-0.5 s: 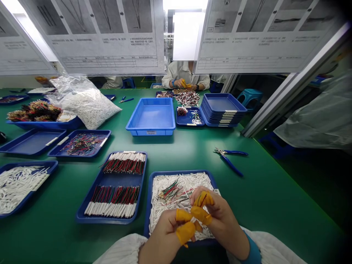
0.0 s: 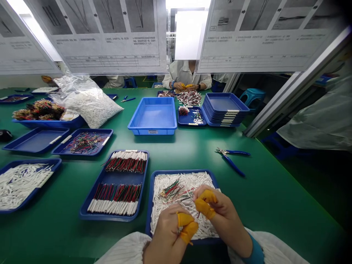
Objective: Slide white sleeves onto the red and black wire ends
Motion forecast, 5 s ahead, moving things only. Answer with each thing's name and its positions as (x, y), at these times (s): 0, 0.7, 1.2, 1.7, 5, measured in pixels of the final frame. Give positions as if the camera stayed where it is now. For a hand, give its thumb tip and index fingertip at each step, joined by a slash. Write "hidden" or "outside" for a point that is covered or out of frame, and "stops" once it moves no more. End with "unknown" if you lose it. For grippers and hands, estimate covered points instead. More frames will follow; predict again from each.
small bunch of red and black wires with white sleeves: (194, 218) (163, 216) (104, 214) hidden hidden
left hand: (194, 223)/(197, 235) (164, 219)/(168, 218) (102, 214)/(109, 207) (110, 212)/(113, 197) unknown
right hand: (196, 204)/(199, 210) (200, 198)/(192, 189) (201, 202)/(193, 198) (199, 197)/(195, 203) (205, 190)/(205, 195)

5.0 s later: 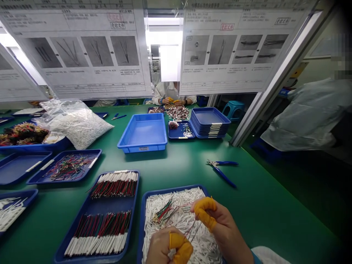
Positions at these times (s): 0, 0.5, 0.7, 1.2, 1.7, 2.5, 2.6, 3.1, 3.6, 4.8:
small bunch of red and black wires with white sleeves: (193, 230) (192, 234) (195, 240) (193, 239) (176, 218) (180, 220) (180, 220) (182, 222) (178, 221) (182, 219)
right hand: (196, 212)/(197, 217) (195, 218)/(195, 221) (195, 219)/(195, 219) (194, 222)/(195, 224) (196, 226)/(189, 229) (185, 225)/(185, 223) (184, 226)/(185, 224) (184, 226)/(179, 223) (184, 222)/(184, 225) (200, 201)/(197, 196)

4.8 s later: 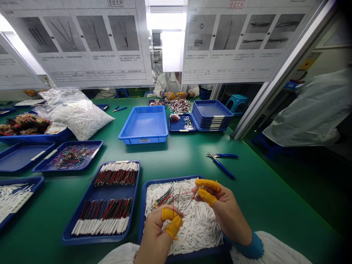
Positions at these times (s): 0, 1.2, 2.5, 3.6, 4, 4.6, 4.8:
small bunch of red and black wires with white sleeves: (180, 205) (181, 207) (186, 216) (187, 224) (188, 223) stops
left hand: (180, 219)/(183, 224) (180, 220)/(183, 223) (186, 232)/(190, 235) (184, 237)/(192, 243) (186, 237)/(194, 241) (190, 232)/(194, 237) (190, 232)/(195, 239)
right hand: (198, 189)/(196, 184) (199, 190)/(198, 186) (196, 194)/(195, 187) (197, 194)/(190, 190) (191, 205)/(184, 202) (189, 213)/(185, 206) (189, 222)/(184, 212)

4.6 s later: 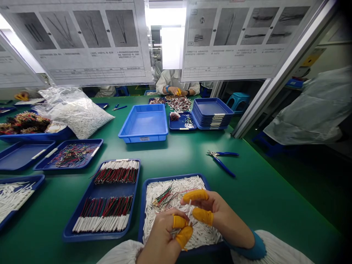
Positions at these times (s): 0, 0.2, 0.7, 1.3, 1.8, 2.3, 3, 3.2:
small bunch of red and black wires with white sleeves: (189, 217) (189, 218) (183, 207) (190, 211) (190, 217) (185, 208) (184, 220) (186, 210)
left hand: (190, 229)/(194, 234) (190, 229)/(194, 236) (188, 221)/(190, 229) (189, 226)/(192, 229) (192, 231)/(195, 237) (186, 223)/(188, 227) (188, 229)/(189, 237) (179, 230)/(185, 220)
right hand: (189, 211)/(184, 204) (188, 219)/(183, 210) (185, 212)/(188, 223) (184, 216)/(189, 216) (184, 221)/(187, 217) (185, 214)/(189, 221) (182, 221)/(185, 224) (184, 215)/(183, 218)

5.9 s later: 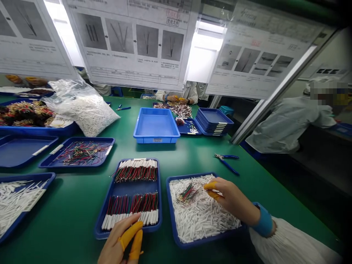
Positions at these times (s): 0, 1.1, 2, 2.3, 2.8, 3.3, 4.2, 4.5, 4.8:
small bunch of red and black wires with white sleeves: hidden (197, 193) (210, 195) (205, 194) (214, 200) (210, 207) (206, 199) stops
left hand: (136, 237)/(144, 225) (192, 192)/(196, 196) (212, 207)/(209, 212) (209, 207)/(207, 214) (213, 215)/(212, 222) (210, 211)/(212, 222) (209, 208)/(211, 213) (211, 209)/(211, 202) (212, 209)/(212, 200)
right hand: (211, 191)/(203, 193) (208, 188)/(200, 186) (216, 186)/(215, 188) (217, 187)/(218, 187) (217, 187)/(218, 190) (219, 184)/(216, 185) (217, 196)/(216, 199) (213, 197)/(212, 199) (211, 197)/(212, 202)

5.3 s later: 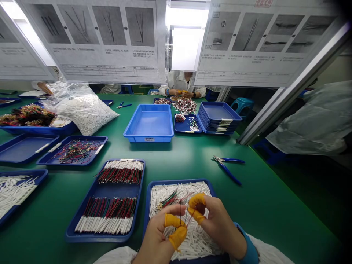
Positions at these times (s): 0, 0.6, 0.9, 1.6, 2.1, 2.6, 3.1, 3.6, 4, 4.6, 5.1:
left hand: (185, 228)/(188, 230) (184, 230)/(191, 235) (185, 227)/(187, 230) (183, 228)/(186, 230) (184, 229)/(187, 231) (183, 225)/(185, 223) (182, 227)/(186, 223) (183, 227)/(187, 224) (184, 232)/(188, 230) stops
right hand: (194, 209)/(192, 215) (195, 212)/(192, 216) (196, 211)/(192, 214) (191, 211)/(190, 215) (189, 212)/(184, 202) (198, 196)/(197, 190) (199, 196)/(199, 189) (194, 206)/(191, 196) (201, 195)/(200, 189) (199, 198)/(199, 191) (193, 206)/(193, 195)

